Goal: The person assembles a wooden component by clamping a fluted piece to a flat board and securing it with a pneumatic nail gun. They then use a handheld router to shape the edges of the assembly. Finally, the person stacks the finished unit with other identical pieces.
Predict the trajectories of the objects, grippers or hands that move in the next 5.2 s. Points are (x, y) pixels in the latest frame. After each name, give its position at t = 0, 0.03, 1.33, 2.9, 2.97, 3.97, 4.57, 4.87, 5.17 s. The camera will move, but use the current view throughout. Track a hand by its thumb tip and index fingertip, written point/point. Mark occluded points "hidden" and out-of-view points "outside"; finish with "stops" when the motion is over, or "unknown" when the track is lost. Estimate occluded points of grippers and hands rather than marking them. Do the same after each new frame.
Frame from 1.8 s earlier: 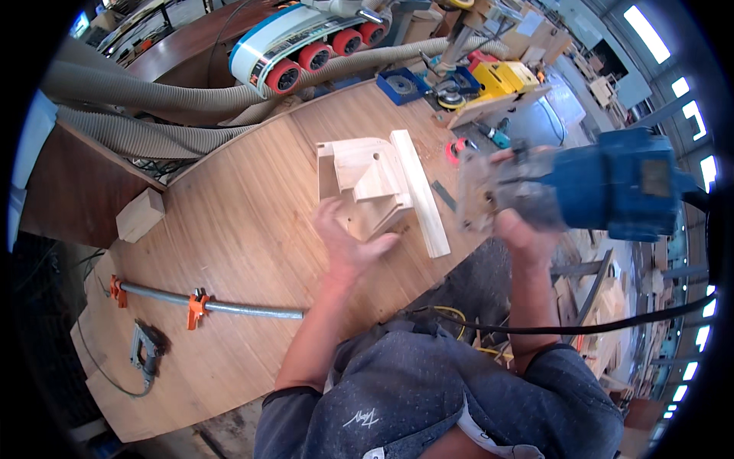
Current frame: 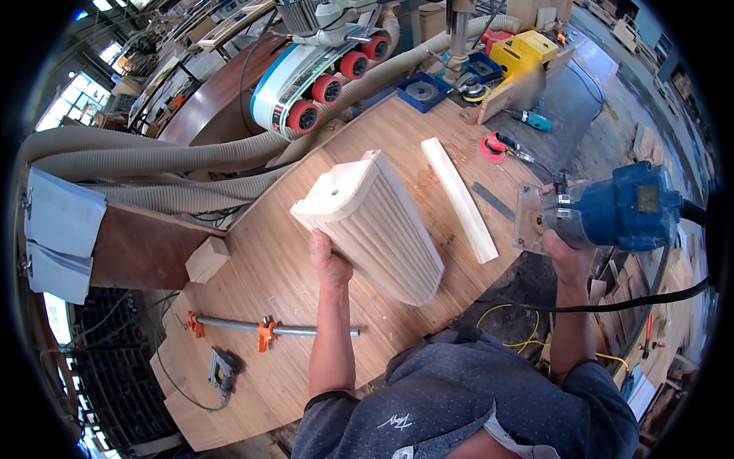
blue handheld router: (599, 212) (601, 214) (601, 357) (597, 446) (594, 450) hidden hidden outside outside
fluted wooden assembly: (373, 227) (369, 225) (412, 267) hidden hidden (360, 227) (386, 264) (523, 342) (543, 422)
left hand: (309, 229)/(323, 205) (310, 229)/(322, 208) (396, 276)/(387, 264) (601, 416)/(601, 411) (594, 409)/(596, 404) (388, 261)/(352, 260) (376, 264)/(377, 258) (488, 305)/(499, 282) (563, 410)/(562, 390)
right hand: (545, 234)/(575, 183) (546, 235)/(575, 185) (555, 350)/(584, 334) (565, 448)/(576, 446) (562, 452)/(572, 451) (576, 415)/(586, 415) (540, 343)/(544, 336) (524, 388)/(509, 369) (513, 458)/(508, 435)

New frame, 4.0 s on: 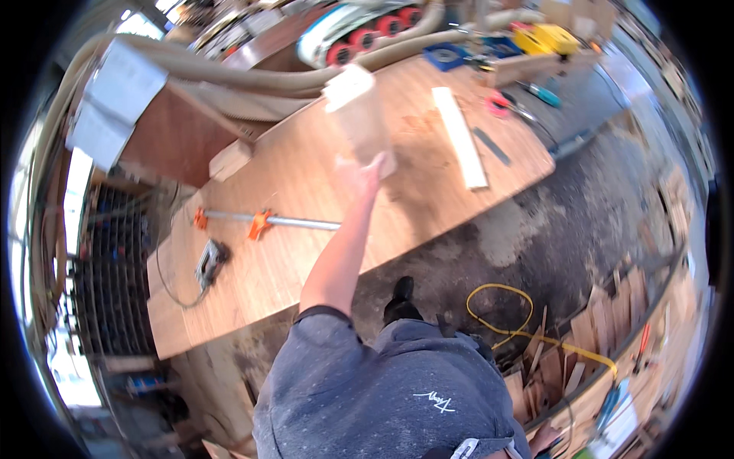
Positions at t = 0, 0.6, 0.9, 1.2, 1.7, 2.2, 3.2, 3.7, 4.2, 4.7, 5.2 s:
fluted wooden assembly: (361, 118) (378, 159) (490, 233) (510, 373) outside outside outside outside outside outside hidden
left hand: (380, 157)/(350, 151) (368, 154)/(373, 162) (454, 181)/(476, 188) (536, 352)/(537, 340) (361, 447)/(364, 444) (305, 455)/(309, 451) (329, 456)/(331, 451) (307, 458)/(306, 449) (302, 456)/(305, 446) (289, 455)/(289, 449) outside
right hand: (548, 420)/(558, 425) (518, 280)/(524, 278) (488, 291)/(477, 278) (467, 406)/(466, 380) outside/(334, 449) (264, 458)/(276, 449) outside outside outside outside outside

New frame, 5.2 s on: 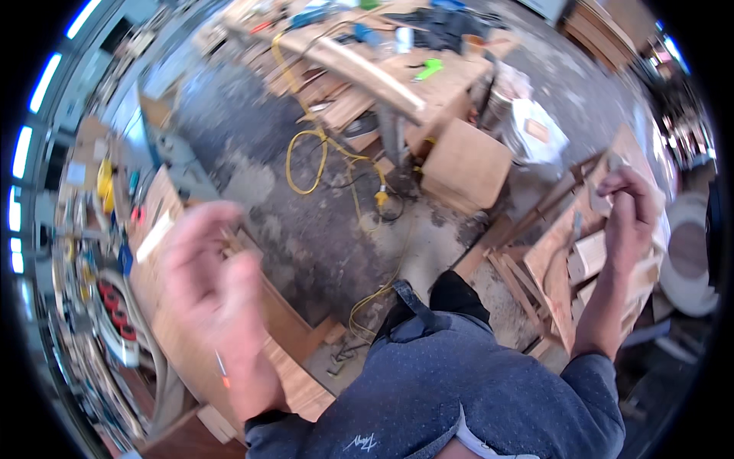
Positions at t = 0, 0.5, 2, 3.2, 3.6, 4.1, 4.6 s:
left hand: (240, 256)/(220, 212) (69, 195)/(61, 164) (165, 113)/(166, 114) (155, 82)/(156, 84) (159, 84)/(159, 87) (166, 68)/(166, 71) (177, 52)/(178, 56)
right hand: (628, 194)/(623, 175) (173, 63)/(147, 62) (272, 108)/(277, 109) (194, 58)/(197, 60) (190, 40)/(194, 41) (193, 41)/(196, 42) (194, 34)/(197, 35)

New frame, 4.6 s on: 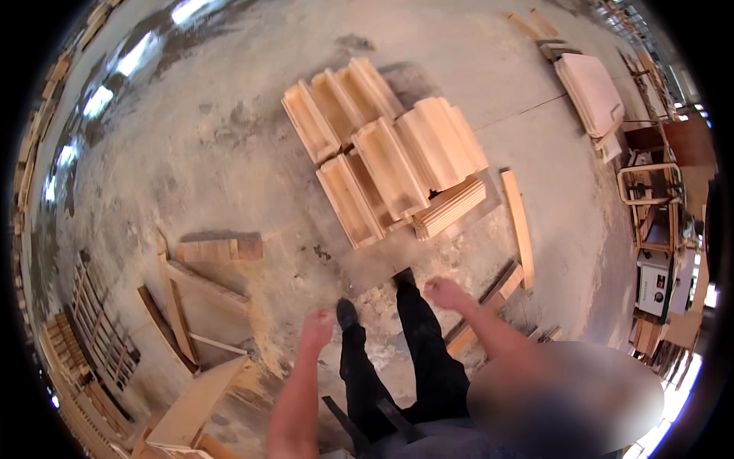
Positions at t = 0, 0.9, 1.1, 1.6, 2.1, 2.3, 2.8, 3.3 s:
fluted wooden assembly: (349, 203) (339, 204) (331, 237) (313, 397) outside outside outside outside
fluted wooden assembly: (390, 169) (384, 175) (390, 222) (416, 251) (324, 444) outside outside outside
left hand: (332, 317)/(326, 313) (358, 226)/(351, 226) (336, 265)/(334, 265) (338, 413)/(329, 407) outside outside outside outside
right hand: (426, 292)/(428, 286) (409, 193)/(416, 190) (419, 232)/(425, 230) (472, 254)/(468, 238) (382, 447)/(369, 434) outside outside outside

